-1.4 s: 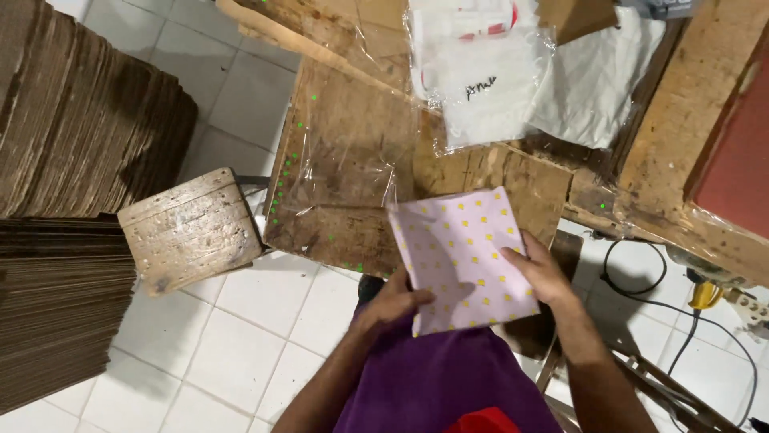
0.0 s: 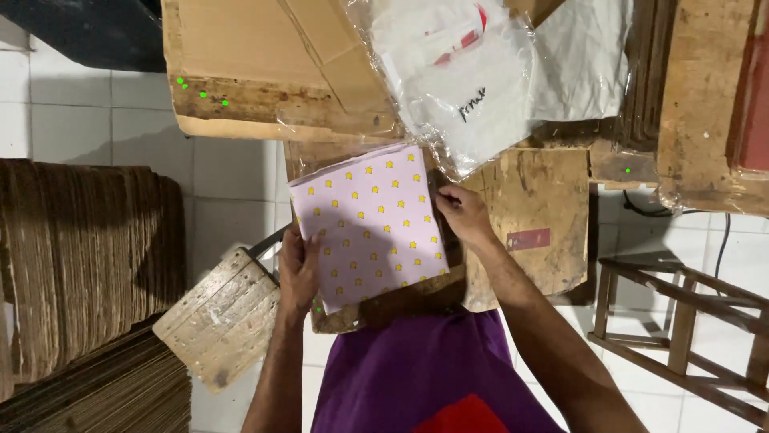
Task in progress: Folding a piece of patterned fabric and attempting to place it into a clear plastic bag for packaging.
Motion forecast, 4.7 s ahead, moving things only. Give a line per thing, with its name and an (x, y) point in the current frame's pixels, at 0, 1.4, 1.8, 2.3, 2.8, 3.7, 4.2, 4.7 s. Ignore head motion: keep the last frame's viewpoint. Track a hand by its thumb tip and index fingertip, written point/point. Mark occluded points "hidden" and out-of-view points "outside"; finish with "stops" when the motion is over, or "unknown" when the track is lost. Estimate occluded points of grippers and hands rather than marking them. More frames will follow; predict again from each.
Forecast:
pink fabric with yellow pattern: (369, 226) (387, 224) (385, 224) (386, 236) (392, 251) (422, 258) (418, 272) (426, 288)
left hand: (317, 236)/(316, 227) (322, 211)/(315, 206) (346, 248)/(310, 227) (339, 258)/(319, 246) (357, 277)/(337, 268) (443, 347)/(431, 336) (399, 335)/(398, 339) (439, 339)/(433, 335)
right hand: (433, 202)/(438, 191) (450, 208)/(452, 209) (435, 232)/(446, 221) (447, 238)/(450, 228) (452, 259)/(458, 221) (439, 225)/(450, 198) (461, 236)/(467, 204) (469, 265)/(471, 242)

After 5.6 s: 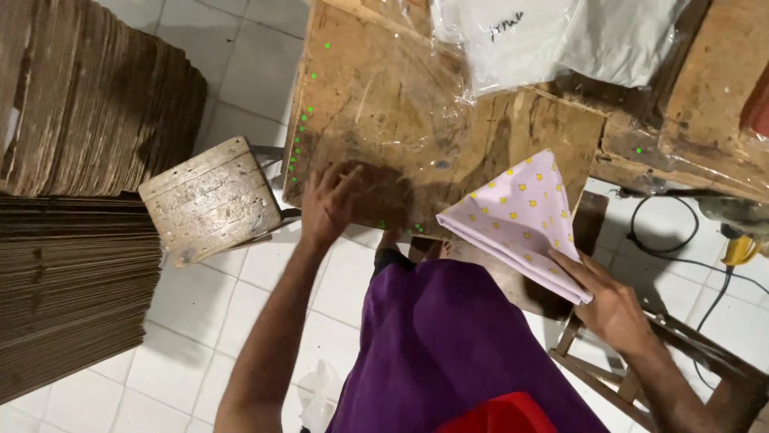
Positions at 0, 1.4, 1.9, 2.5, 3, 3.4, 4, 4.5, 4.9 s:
pink fabric with yellow pattern: (519, 223) (508, 234) (506, 237) (491, 225) (446, 200) (408, 165) (385, 120) (378, 110) (394, 126)
clear plastic bag: (384, 132) (423, 166) (451, 150) (462, 174) (426, 158) (395, 144) (363, 106) (361, 98) (396, 129)
left hand: (353, 194)/(361, 180) (421, 227)/(430, 227) (451, 234)/(464, 220) (488, 269)/(505, 260) (471, 283)/(490, 267) (431, 279)/(450, 258) (411, 225)/(419, 221) (415, 218)/(416, 199) (392, 37)/(381, 33)
right hand: (578, 296)/(555, 251) (584, 293)/(565, 271) (543, 307)/(538, 275) (529, 300)/(522, 272) (474, 270)/(472, 242) (425, 236)/(436, 207) (399, 193)/(416, 154) (403, 181)/(407, 160) (386, 228)/(373, 174)

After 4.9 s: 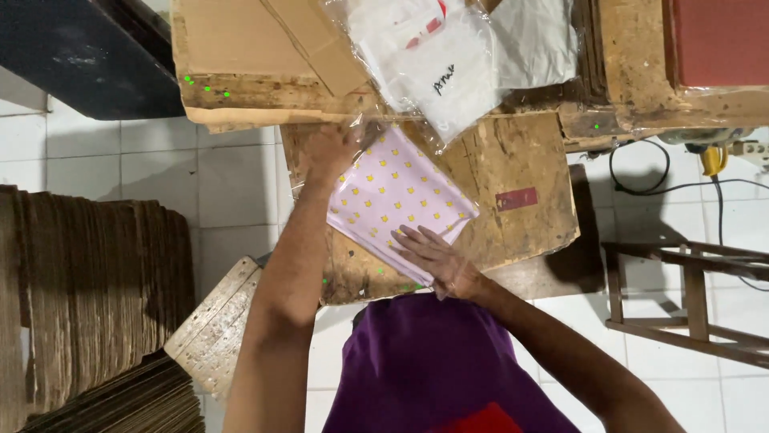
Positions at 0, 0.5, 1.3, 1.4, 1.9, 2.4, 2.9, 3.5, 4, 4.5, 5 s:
pink fabric with yellow pattern: (399, 202) (413, 193) (426, 193) (430, 185) (427, 187) (427, 191) (423, 201) (428, 194) (398, 218) (430, 161) hidden
clear plastic bag: (390, 196) (401, 189) (413, 182) (416, 181) (412, 184) (417, 189) (411, 197) (431, 208) (376, 200) outside outside
left hand: (359, 128)/(346, 127) (357, 126)/(343, 124) (374, 153)/(351, 130) (390, 186)/(371, 155) (382, 189)/(372, 157) (381, 189)/(372, 158) (363, 165)/(342, 152) (436, 210)/(431, 213) (359, 206)/(361, 217) outside outside
right hand: (434, 292)/(397, 249) (431, 266)/(414, 247) (452, 232)/(438, 201) (442, 229)/(436, 193) (437, 248)/(429, 204) (448, 263)/(428, 254) (484, 191)/(501, 172) (455, 193)/(451, 178) (425, 191)/(418, 179) (419, 201)/(409, 192) outside

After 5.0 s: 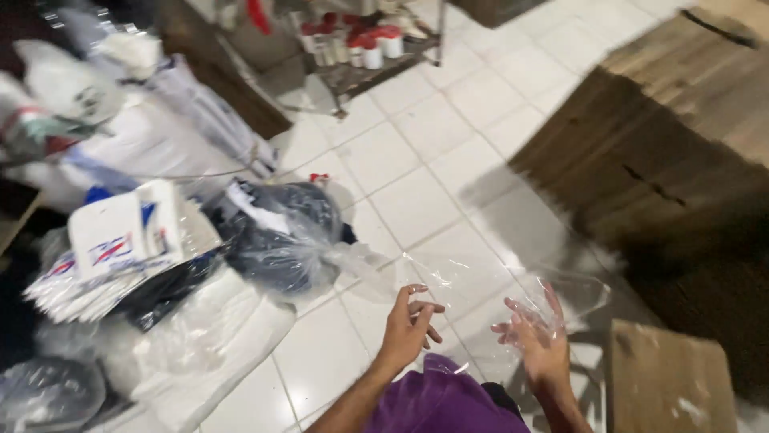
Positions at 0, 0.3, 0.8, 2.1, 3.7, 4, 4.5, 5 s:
clear plastic bag: (499, 301) (416, 234) (366, 138) outside hidden hidden hidden hidden
left hand: (431, 306)/(427, 293) (413, 217)/(393, 218) (358, 152)/(359, 147) outside outside outside outside outside
right hand: (515, 316)/(545, 285) (429, 251)/(426, 227) (370, 130)/(349, 102) outside outside outside outside outside

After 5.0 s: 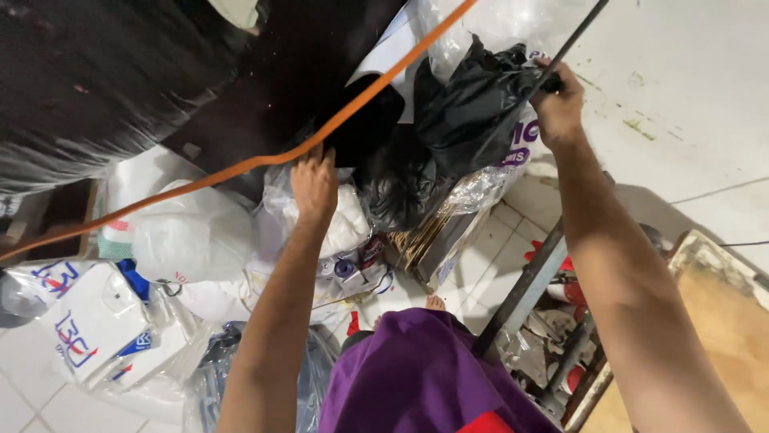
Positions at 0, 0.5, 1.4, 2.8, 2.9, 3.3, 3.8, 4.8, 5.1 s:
clear plastic bag: hidden hidden hidden hidden hidden hidden hidden (571, 15) (746, 1)
black plastic bag: (475, 108) (461, 122) (463, 129) (463, 106) (463, 108) (457, 119) (458, 121) (469, 121) (464, 128)
left hand: (328, 161)/(332, 148) (351, 174)/(353, 149) (415, 109)/(422, 103) (454, 138)/(424, 112) (451, 138)/(424, 111) (438, 145)/(414, 107) (415, 151)/(405, 95) (435, 127)/(421, 107) (432, 169)/(423, 153)
right hand: (532, 77)/(541, 54) (489, 158)/(476, 155) (459, 139)/(446, 124) (444, 105)/(437, 105) (443, 103)/(444, 104) (456, 100)/(443, 101) (431, 117)/(438, 129) outside outside

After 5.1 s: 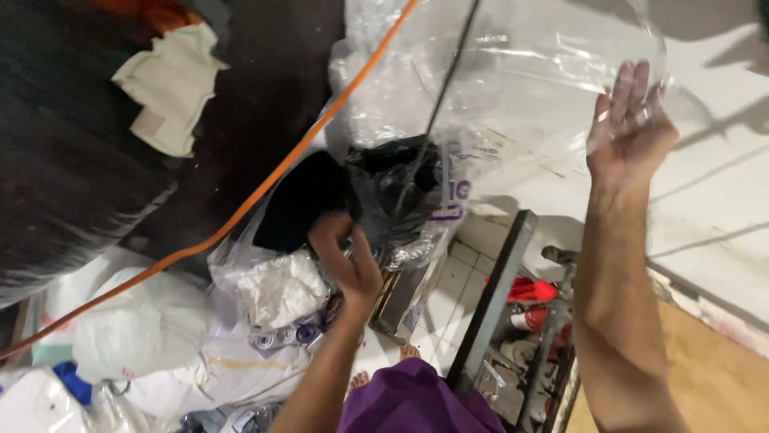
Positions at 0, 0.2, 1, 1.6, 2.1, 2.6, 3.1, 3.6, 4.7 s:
clear plastic bag: (577, 78) (611, 210) outside outside hidden hidden hidden hidden hidden
left hand: (363, 228)/(355, 215) (452, 285)/(423, 249) outside outside unknown
right hand: (650, 95)/(662, 74) (687, 200)/(693, 169) outside outside unknown

